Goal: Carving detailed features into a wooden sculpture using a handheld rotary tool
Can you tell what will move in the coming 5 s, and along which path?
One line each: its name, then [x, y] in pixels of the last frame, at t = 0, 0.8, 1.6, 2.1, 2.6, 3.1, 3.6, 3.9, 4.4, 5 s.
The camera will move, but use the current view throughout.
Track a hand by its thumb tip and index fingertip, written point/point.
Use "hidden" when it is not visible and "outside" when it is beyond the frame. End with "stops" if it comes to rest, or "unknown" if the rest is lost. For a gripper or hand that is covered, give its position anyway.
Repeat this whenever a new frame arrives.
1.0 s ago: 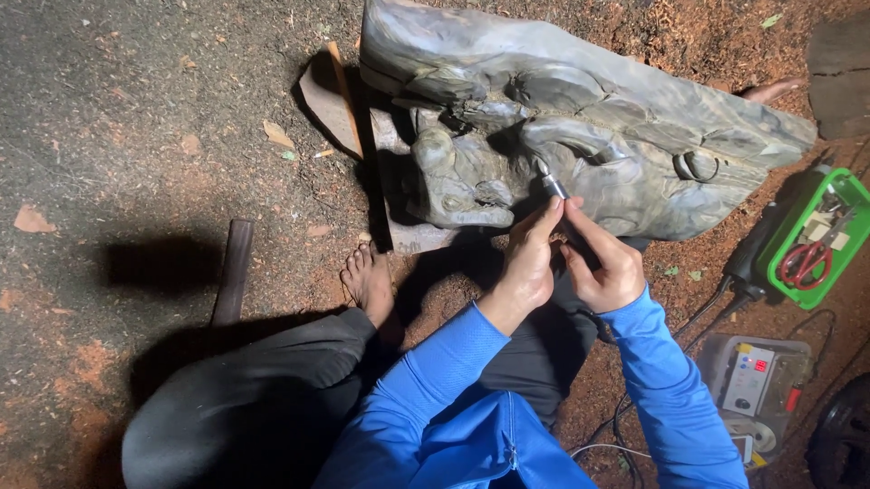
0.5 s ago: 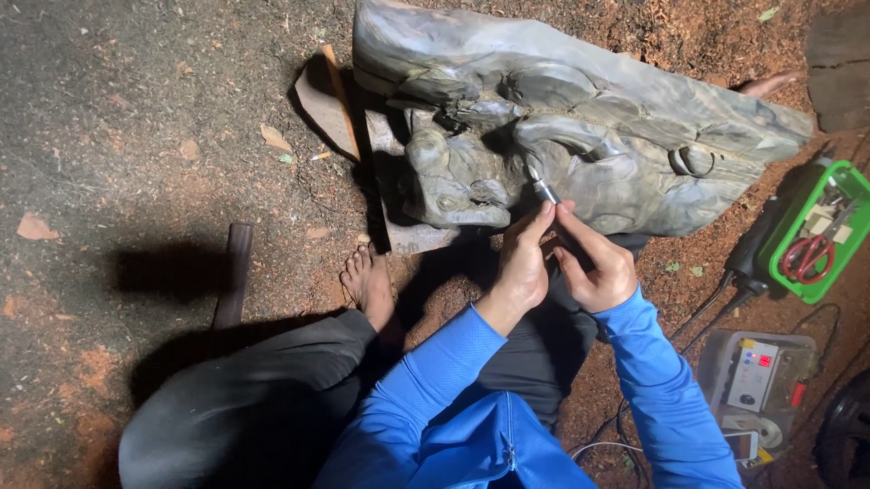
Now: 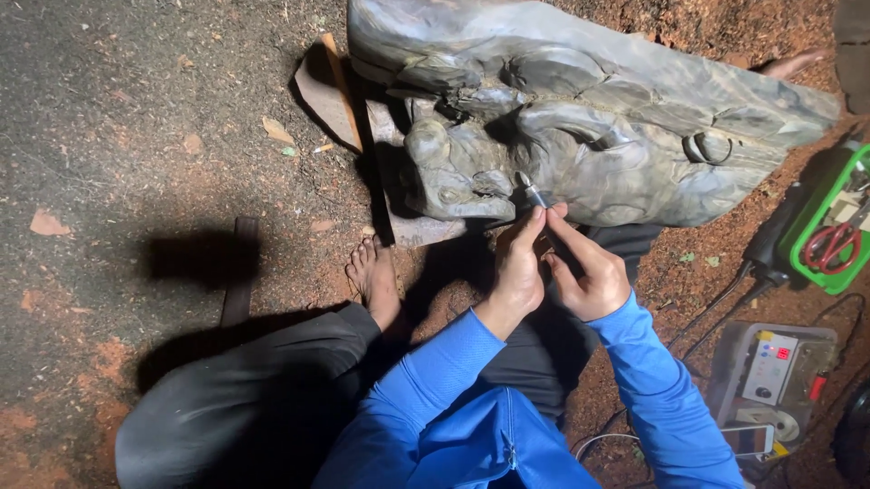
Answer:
left hand: [542, 204]/[554, 203] [526, 204]/[555, 205] [532, 204]/[548, 200] [535, 200]/[550, 199] [539, 203]/[545, 209] [531, 209]/[535, 211] [537, 208]/[539, 214] [543, 206]/[544, 213] [567, 215]/[567, 216] [566, 228]/[565, 235]

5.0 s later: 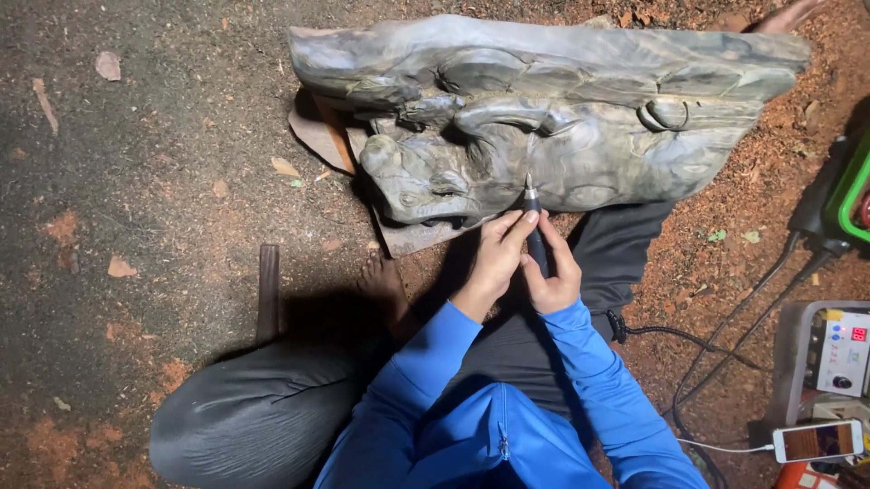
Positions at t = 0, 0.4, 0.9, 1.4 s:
black and silver rotary carving tool: [534, 228] [564, 219] [571, 198] [601, 195]
left hand: [540, 216]/[545, 223] [575, 201]/[581, 203] [573, 178]/[588, 179] [617, 172]/[627, 178]
right hand: [522, 253]/[543, 218] [550, 251]/[573, 212] [565, 236]/[570, 186] [585, 232]/[605, 186]

